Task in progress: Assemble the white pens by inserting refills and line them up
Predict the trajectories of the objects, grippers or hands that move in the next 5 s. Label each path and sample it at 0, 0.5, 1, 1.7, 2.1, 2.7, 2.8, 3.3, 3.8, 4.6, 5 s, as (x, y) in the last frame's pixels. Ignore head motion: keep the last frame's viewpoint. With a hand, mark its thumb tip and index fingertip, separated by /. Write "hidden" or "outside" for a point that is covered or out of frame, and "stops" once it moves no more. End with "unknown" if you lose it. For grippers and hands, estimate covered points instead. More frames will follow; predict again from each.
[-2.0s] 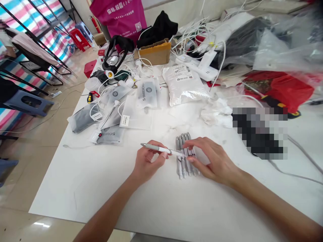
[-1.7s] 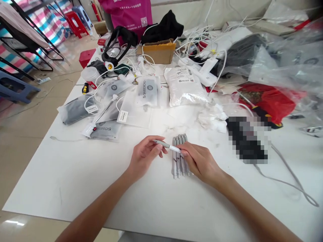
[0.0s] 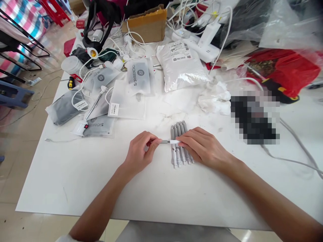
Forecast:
white pen with grey grip: (174, 142) (171, 143) (175, 141) (174, 138) (172, 145) (170, 146) (170, 146) (170, 146) (172, 140) (185, 137) (222, 122)
left hand: (159, 140)/(157, 147) (164, 145)/(166, 144) (161, 144)/(168, 142) (160, 143)/(166, 139) (168, 149)/(170, 145) (168, 149)/(169, 147) (168, 149)/(170, 147) (168, 150)/(169, 147) (164, 145)/(161, 138) (162, 145)/(163, 141) (154, 137)/(147, 143)
right hand: (181, 143)/(178, 142) (181, 144)/(174, 141) (188, 138)/(175, 139) (185, 138)/(178, 137) (182, 146)/(173, 145) (180, 150)/(169, 145) (179, 150)/(169, 146) (177, 150)/(170, 146) (181, 144)/(176, 143) (188, 138)/(188, 135) (244, 96)/(237, 116)

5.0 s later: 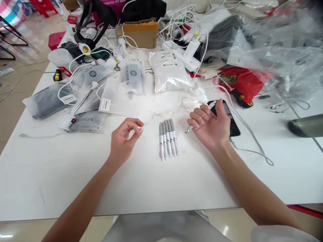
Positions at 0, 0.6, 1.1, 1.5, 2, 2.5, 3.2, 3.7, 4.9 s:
white pen with grey grip: (200, 118) (207, 123) (203, 124) (190, 120) (152, 138) (148, 144) stops
white pen with grey grip: (161, 141) (161, 141) (161, 141) (161, 141) (161, 141) (161, 141) (160, 141) (167, 134) (164, 139)
left hand: (144, 130)/(138, 136) (137, 126)/(115, 140) (133, 126)/(117, 142) (146, 131)/(148, 124) (151, 131)/(146, 119) (151, 134)/(151, 124) (137, 125)/(137, 120) (144, 131)/(142, 119) (153, 141)/(152, 139)
right hand: (215, 97)/(211, 114) (225, 105)/(219, 121) (221, 102)/(213, 121) (205, 108)/(192, 115) (156, 167)/(152, 145) (157, 164)/(157, 144) (162, 146)/(156, 138) (170, 139)/(166, 128) (165, 143)/(162, 139)

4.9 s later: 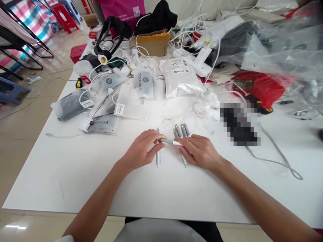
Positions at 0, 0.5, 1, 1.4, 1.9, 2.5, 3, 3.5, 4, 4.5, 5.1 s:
white pen with grey grip: (176, 143) (173, 145) (173, 143) (174, 141) (175, 141) (175, 135) (174, 138) (174, 135) (175, 136) (174, 144) (174, 140)
left hand: (165, 145)/(164, 143) (164, 143)/(160, 146) (163, 142)/(162, 145) (169, 147)/(169, 140) (163, 142)/(166, 141) (159, 139)/(163, 136) (161, 142)/(165, 140) (159, 139)/(161, 138) (159, 139)/(162, 138) (168, 148)/(170, 146) (170, 151)/(174, 146)
right hand: (177, 147)/(174, 143) (175, 149)/(174, 144) (177, 146)/(174, 142) (179, 143)/(176, 141) (180, 141)/(176, 140) (186, 136)/(180, 137) (185, 138)/(178, 139) (185, 137)/(179, 137) (185, 138)/(179, 137) (177, 146)/(171, 143) (173, 144)/(177, 128)

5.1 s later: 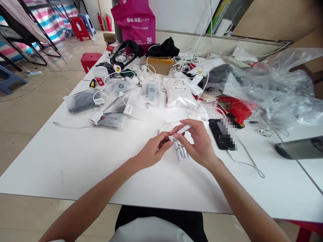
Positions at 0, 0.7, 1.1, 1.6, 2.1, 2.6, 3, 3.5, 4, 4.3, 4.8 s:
white pen with grey grip: (176, 134) (183, 136) (182, 137) (179, 137) (178, 135) (174, 138) (180, 138) (181, 138) (172, 137) (169, 135) (171, 138)
left hand: (173, 143)/(175, 140) (174, 144)/(177, 142) (173, 142)/(176, 144) (172, 141)/(174, 143) (171, 140)/(173, 142) (172, 141)/(175, 141) (173, 143)/(174, 143) (174, 145)/(175, 145) (165, 143)/(175, 138) (165, 137)/(166, 136) (166, 140)/(168, 137)
right hand: (176, 136)/(180, 123) (186, 135)/(196, 125) (185, 137)/(195, 125) (195, 127)/(194, 121) (188, 131)/(187, 130) (176, 139)/(174, 136) (196, 127)/(201, 125) (186, 134)/(191, 129) (171, 139)/(175, 134) (173, 137)/(175, 133) (174, 142)/(175, 140)

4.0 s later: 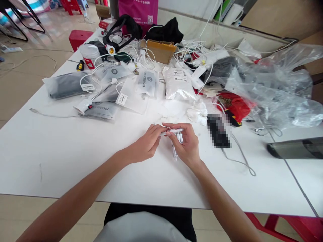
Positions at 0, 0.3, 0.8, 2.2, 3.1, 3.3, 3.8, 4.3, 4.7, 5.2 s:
left hand: (161, 139)/(172, 133) (161, 132)/(162, 131) (162, 135)/(164, 132) (162, 137)/(166, 136) (163, 135)/(164, 128) (161, 133)/(162, 131) (161, 134)/(163, 134) (162, 133)/(163, 132) (162, 131)/(161, 131) (162, 132)/(163, 130)
right hand: (167, 134)/(172, 129) (169, 133)/(171, 129) (170, 138)/(171, 135) (170, 141)/(171, 140) (173, 138)/(172, 136) stops

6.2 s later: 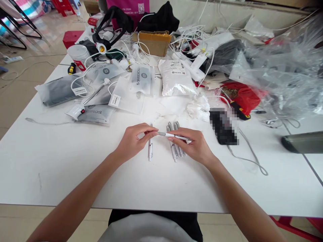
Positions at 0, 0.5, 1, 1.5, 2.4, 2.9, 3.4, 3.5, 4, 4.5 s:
white pen with grey grip: (170, 135) (181, 128) (205, 123) (205, 125) (198, 128) (157, 141) (154, 142) stops
right hand: (169, 138)/(166, 136) (187, 125)/(184, 128) (230, 108)/(216, 126) (228, 110)/(218, 127) (225, 109)/(209, 127) (156, 155)/(153, 145) (153, 162)/(151, 145) (152, 163)/(152, 146) (156, 160)/(157, 145) (155, 181)/(152, 187)

